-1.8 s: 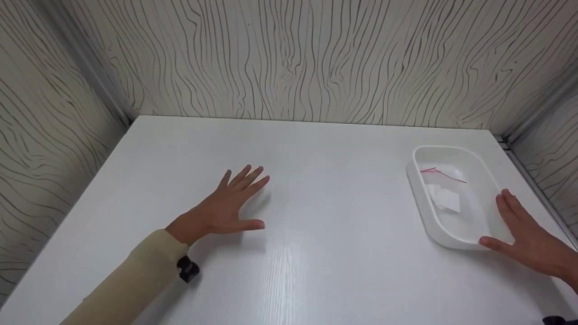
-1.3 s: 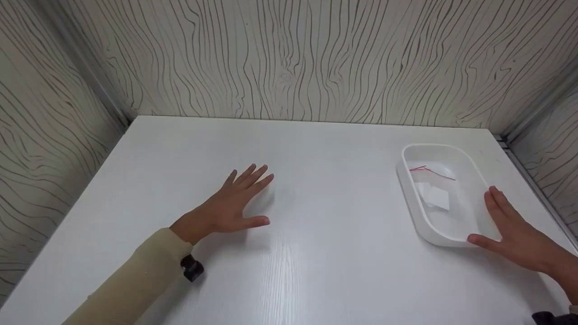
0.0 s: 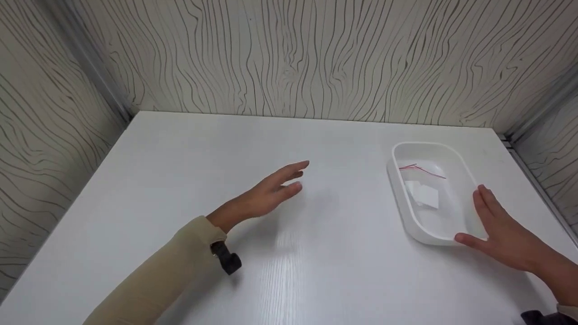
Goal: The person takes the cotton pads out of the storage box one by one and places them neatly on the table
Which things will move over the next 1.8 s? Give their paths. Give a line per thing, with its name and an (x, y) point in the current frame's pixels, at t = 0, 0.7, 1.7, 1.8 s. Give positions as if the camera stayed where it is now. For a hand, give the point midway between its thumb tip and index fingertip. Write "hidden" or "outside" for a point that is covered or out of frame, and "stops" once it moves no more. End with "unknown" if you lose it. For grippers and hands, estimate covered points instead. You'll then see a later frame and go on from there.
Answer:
white plastic storage box: (436, 193) (434, 193) (417, 196) (415, 196)
left hand: (314, 181) (324, 175) (351, 183) (355, 182)

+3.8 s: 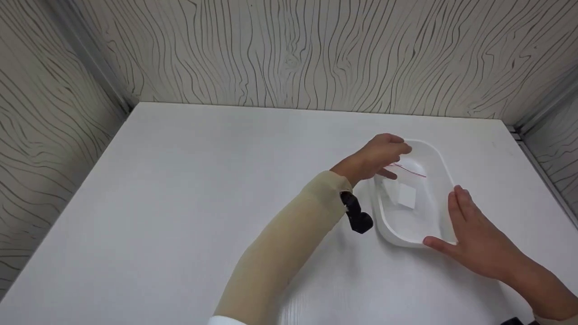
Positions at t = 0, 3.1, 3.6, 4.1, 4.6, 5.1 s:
cotton pad in clear zip bag: (405, 189) hidden hidden (419, 197) (421, 195) (421, 193)

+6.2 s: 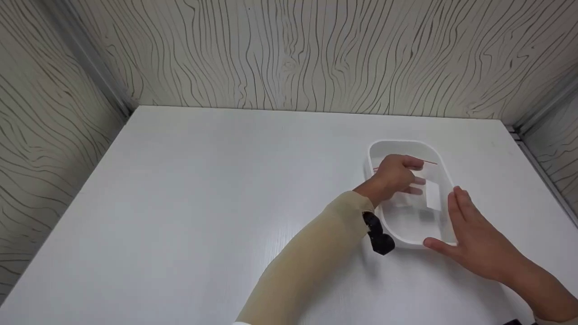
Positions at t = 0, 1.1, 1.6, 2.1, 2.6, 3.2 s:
cotton pad in clear zip bag: (424, 186) (420, 178) (418, 177) (412, 177) (409, 175) (402, 173)
left hand: (429, 181) (420, 174) (420, 173) (413, 171) (410, 169) (403, 165)

